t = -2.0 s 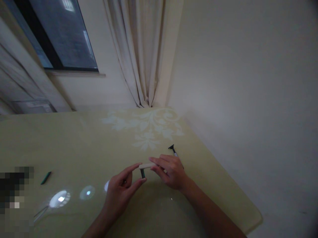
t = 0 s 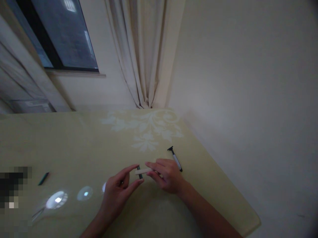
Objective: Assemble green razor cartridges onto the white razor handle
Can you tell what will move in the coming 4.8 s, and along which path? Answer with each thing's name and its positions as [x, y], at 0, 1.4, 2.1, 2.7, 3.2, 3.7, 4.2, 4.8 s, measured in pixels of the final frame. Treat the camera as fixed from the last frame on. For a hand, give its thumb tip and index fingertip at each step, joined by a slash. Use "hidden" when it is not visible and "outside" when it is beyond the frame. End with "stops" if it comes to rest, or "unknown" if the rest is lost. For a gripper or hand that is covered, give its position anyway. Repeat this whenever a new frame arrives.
right hand: [149, 172]/[147, 164] [148, 175]/[146, 165] [149, 174]/[146, 164] [149, 174]/[147, 164] [146, 178]/[144, 167] [149, 171]/[148, 161] [148, 174]/[146, 164] [149, 171]/[148, 162]

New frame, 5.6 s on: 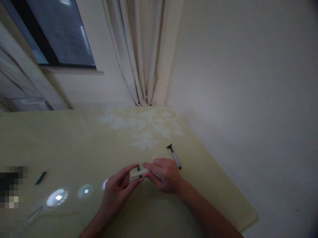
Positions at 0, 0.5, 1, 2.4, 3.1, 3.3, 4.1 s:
white toothbrush with dark bristles: [148, 171] [153, 164] [151, 166] [151, 168] [152, 168] [154, 165] [154, 167]

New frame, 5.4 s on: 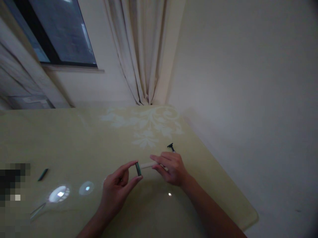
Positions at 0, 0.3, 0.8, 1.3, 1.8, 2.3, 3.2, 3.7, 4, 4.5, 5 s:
green razor cartridge: [138, 169] [138, 169] [138, 170] [139, 169] [140, 170] [144, 171] [165, 159] [167, 157] stops
white toothbrush with dark bristles: [156, 163] [154, 167] [154, 164] [152, 168] [155, 160] [157, 160] [168, 148] [180, 139] [184, 142] [181, 151] [179, 150]
left hand: [139, 174]/[135, 162] [139, 174]/[136, 161] [139, 175]/[136, 162] [140, 175]/[137, 162] [141, 175]/[137, 162] [144, 176]/[141, 163] [146, 177]/[144, 178] [146, 175]/[145, 181] [155, 175]/[150, 182] [163, 158]/[162, 151] [163, 158]/[161, 152]
right hand: [150, 169]/[149, 159] [150, 171]/[147, 161] [150, 169]/[148, 159] [149, 170]/[147, 160] [151, 166]/[149, 157] [147, 162]/[147, 169] [163, 154]/[165, 156] [174, 137]/[174, 141] [183, 141]/[183, 148] [179, 148]/[179, 150] [177, 149]/[177, 148]

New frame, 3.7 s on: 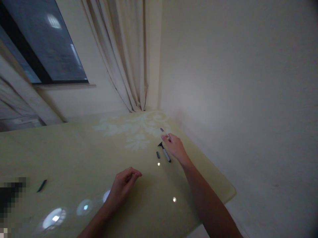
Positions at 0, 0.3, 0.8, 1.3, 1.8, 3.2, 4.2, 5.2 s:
green razor cartridge: [158, 155] [158, 155] [157, 154] [157, 154] [157, 154] [130, 161] [105, 174] [104, 174]
white toothbrush with dark bristles: [168, 138] [173, 140] [172, 149] [170, 149] [172, 152] [153, 160] [122, 180] [115, 165]
white and black razor handle: [166, 153] [166, 153] [166, 153] [166, 153] [166, 153] [148, 161] [116, 171] [120, 168]
green razor cartridge: [160, 144] [160, 144] [160, 144] [160, 144] [160, 144] [141, 152] [111, 160] [113, 156]
left hand: [139, 172]/[140, 179] [148, 172]/[144, 180] [156, 158]/[155, 152] [156, 157]/[154, 152] [146, 168]/[144, 174] [131, 159]/[129, 156] [109, 175]/[110, 169] [109, 177]/[110, 170]
right hand: [163, 137]/[164, 140] [172, 139]/[173, 145] [170, 146]/[170, 148] [168, 147]/[169, 147] [173, 142]/[174, 141] [151, 154]/[150, 155] [113, 169]/[119, 168] [118, 164]/[120, 167]

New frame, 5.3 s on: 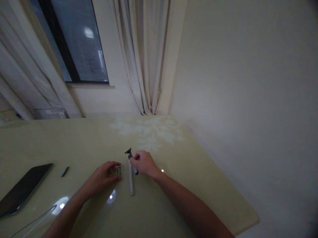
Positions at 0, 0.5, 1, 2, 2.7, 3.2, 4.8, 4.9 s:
white and black razor handle: [134, 165] [151, 167] [147, 175] [140, 183] [140, 185] [140, 185] [179, 150] [179, 151]
green razor cartridge: [128, 151] [138, 160] [131, 173] [134, 183] [134, 184] [133, 186] hidden [163, 157]
left hand: [120, 175]/[121, 166] [137, 174]/[135, 159] [134, 178]/[135, 165] [135, 194]/[140, 176] [134, 197]/[140, 178] [134, 199]/[141, 179] unknown
right hand: [132, 160]/[134, 163] [145, 166]/[148, 166] [138, 177]/[142, 175] [142, 182]/[145, 197] [142, 185]/[145, 198] [142, 185]/[146, 197] [179, 140]/[176, 147] [179, 141]/[176, 147]

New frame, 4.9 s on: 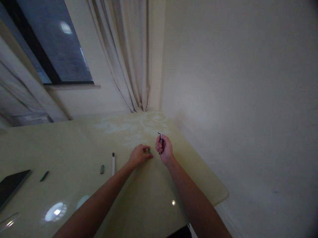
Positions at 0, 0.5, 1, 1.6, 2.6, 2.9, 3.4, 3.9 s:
green razor cartridge: [102, 169] [102, 169] [103, 170] [124, 169] [126, 168] [125, 169] [124, 168] [119, 165]
white and black razor handle: [161, 143] [156, 146] [149, 152] [138, 163] [139, 163] [138, 163] [138, 162] [138, 165]
left hand: [151, 151]/[149, 147] [109, 159]/[108, 154] [104, 172]/[105, 167] [125, 176]/[126, 165] [126, 176]/[127, 164] [128, 175]/[128, 164] [129, 174]/[129, 163] [124, 171]/[125, 161]
right hand: [161, 134]/[159, 140] [155, 138]/[153, 145] [148, 144]/[146, 153] [127, 167]/[132, 169] [127, 168]/[133, 170] [127, 168]/[133, 171] [126, 166]/[132, 169] [134, 156]/[130, 173]

